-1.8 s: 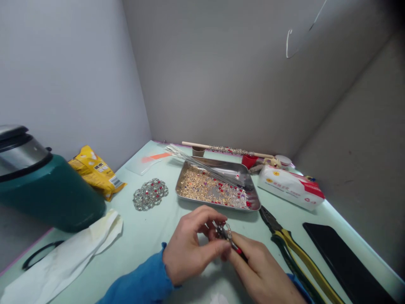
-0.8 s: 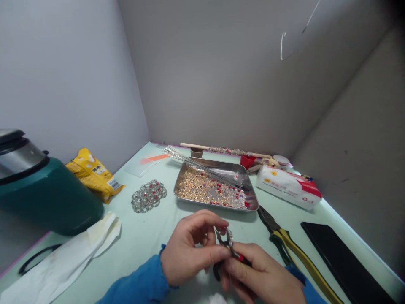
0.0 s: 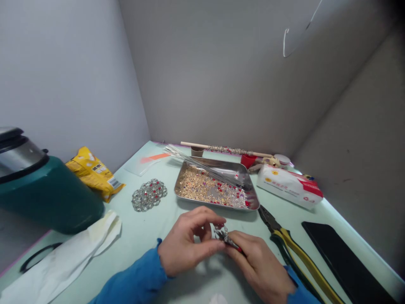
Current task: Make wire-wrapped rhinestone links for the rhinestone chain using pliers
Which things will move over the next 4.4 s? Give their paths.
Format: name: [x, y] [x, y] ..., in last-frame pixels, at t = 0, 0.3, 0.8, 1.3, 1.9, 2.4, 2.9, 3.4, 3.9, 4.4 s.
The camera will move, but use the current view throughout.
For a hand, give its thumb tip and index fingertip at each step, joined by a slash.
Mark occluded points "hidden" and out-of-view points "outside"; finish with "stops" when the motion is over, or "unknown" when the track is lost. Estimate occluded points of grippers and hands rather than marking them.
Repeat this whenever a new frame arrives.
small black-and-red needle-nose pliers: [232, 244] [233, 246] [233, 246] [233, 243] [241, 243] [232, 251] [234, 252] [233, 259] stops
wire-wrapped rhinestone link: [220, 232] [222, 235] [222, 233] [226, 228] [243, 222] [228, 239] [202, 212] [216, 231] [219, 234] [221, 232]
left hand: [227, 245]/[228, 225] [227, 249]/[228, 228] [225, 246]/[228, 226] [228, 265]/[228, 238] [234, 273]/[228, 257] [233, 252]/[231, 232] [213, 221]/[210, 203] [222, 242]/[222, 217] [221, 225]/[219, 233] [227, 235]/[222, 233]
right hand: [225, 244]/[225, 255] [225, 246]/[227, 259] [227, 247]/[226, 259] [227, 244]/[227, 260] [237, 240]/[238, 265] [223, 246]/[227, 270] [228, 251]/[240, 271] [225, 235]/[221, 235] [222, 234]/[222, 236] [228, 233]/[224, 236]

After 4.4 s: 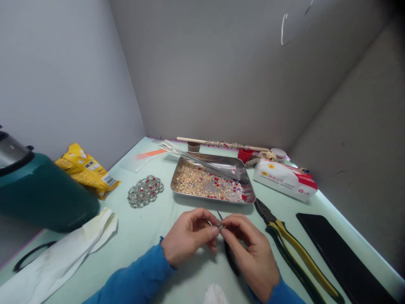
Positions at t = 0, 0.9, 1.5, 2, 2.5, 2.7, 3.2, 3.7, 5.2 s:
small black-and-red needle-nose pliers: [229, 252] [232, 232] [231, 230] [222, 225] stops
wire-wrapped rhinestone link: [218, 225] [203, 212] [201, 209] [202, 211] [205, 214] [205, 214] [205, 214] stops
left hand: [223, 229]/[218, 227] [212, 218]/[209, 205] [206, 206]/[203, 205] [209, 210]/[205, 209] [209, 208]/[203, 211] [209, 208]/[204, 211] stops
right hand: [224, 227]/[220, 230] [239, 236]/[232, 232] [229, 221]/[221, 228] [224, 231]/[221, 236] [224, 229]/[219, 227] [224, 230]/[219, 228] [224, 231]/[220, 239] [223, 230]/[221, 247] [223, 229]/[219, 237]

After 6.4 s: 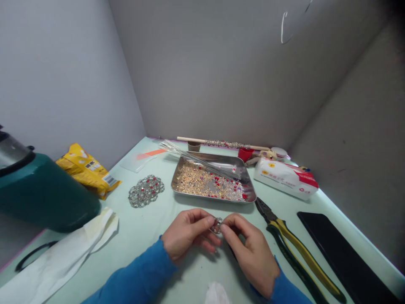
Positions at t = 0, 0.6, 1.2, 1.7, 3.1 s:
left hand: [217, 218]/[216, 224] [220, 224]/[218, 227] [216, 215]/[217, 221] [220, 224]/[219, 224] [221, 228]/[216, 223]
right hand: [223, 224]/[226, 237] [222, 224]/[224, 241] [221, 228]/[229, 241] [221, 226]/[226, 239] [220, 227]/[219, 230]

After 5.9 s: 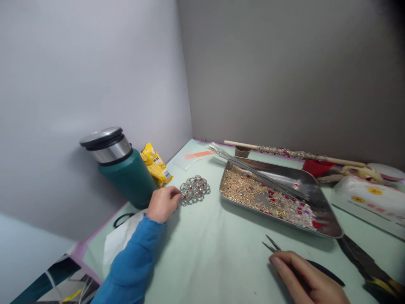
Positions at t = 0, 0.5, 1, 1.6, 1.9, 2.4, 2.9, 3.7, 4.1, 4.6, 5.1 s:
small black-and-red needle-nose pliers: [291, 258] [291, 258] [291, 258] [256, 271] [259, 270] [177, 189] [199, 198] hidden hidden [298, 286] [298, 286]
crumpled white tissue: outside outside outside outside [331, 303] outside [192, 292] [284, 257] [286, 246] [287, 234] [301, 284]
left hand: [181, 195]/[183, 199] [180, 184]/[181, 189] [216, 253]/[217, 257] [248, 280]/[256, 280] [256, 289]/[257, 290] [147, 218]/[157, 209] [175, 220]/[182, 214] [288, 228]/[292, 215] [317, 270]/[313, 242] [303, 246]/[290, 221] outside/[326, 287]

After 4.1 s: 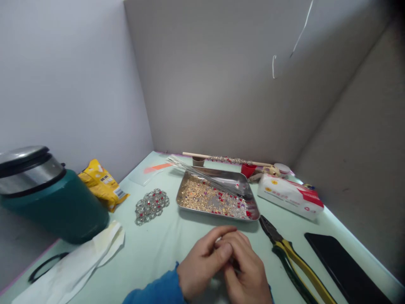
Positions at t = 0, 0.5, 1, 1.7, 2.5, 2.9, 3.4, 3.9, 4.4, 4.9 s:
crumpled white tissue: [222, 238] [224, 227] [232, 265] [214, 241] [213, 236] [213, 234] [230, 242] [228, 248] [224, 245] [217, 243]
left hand: [233, 248]/[237, 228] [228, 233]/[226, 216] [244, 293]/[247, 260] [222, 239]/[226, 245] [223, 259]/[227, 260] [219, 229]/[226, 222] [238, 273]/[228, 217] [237, 261]/[227, 220] [235, 265]/[227, 217] [224, 234]/[231, 226]
right hand: [225, 250]/[217, 252] [232, 239]/[226, 226] [227, 265]/[200, 241] [238, 235]/[229, 211] [223, 250]/[223, 213] [223, 249]/[216, 234] [223, 242]/[220, 236] [223, 253]/[219, 253] [215, 244]/[211, 254] [224, 248]/[216, 247]

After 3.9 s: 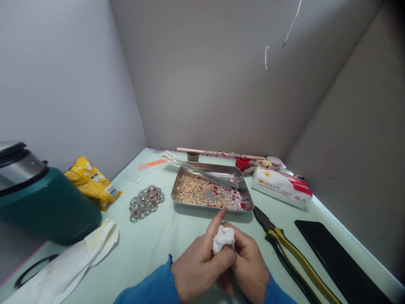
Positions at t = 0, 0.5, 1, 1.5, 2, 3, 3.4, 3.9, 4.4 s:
crumpled white tissue: [223, 239] [219, 236] [213, 234] [216, 243] [217, 244] [206, 236] [206, 238] [209, 244] [210, 242]
large yellow-and-green pliers: [282, 246] [282, 246] [282, 246] [282, 246] [281, 245] [284, 249] [278, 256] [283, 251] [283, 251]
left hand: [232, 250]/[222, 212] [230, 254]/[222, 208] [219, 225]/[226, 217] [225, 234]/[225, 239] [224, 234]/[225, 242] [219, 234]/[214, 240] [213, 236]/[213, 240] [212, 251]/[214, 245] [211, 247]/[213, 242]
right hand: [218, 243]/[214, 244] [211, 236]/[207, 246] [220, 239]/[212, 239] [267, 212]/[271, 210] [270, 237]/[272, 223] [269, 231]/[275, 235] [255, 229]/[257, 233] [231, 238]/[232, 242] [231, 239]/[233, 241]

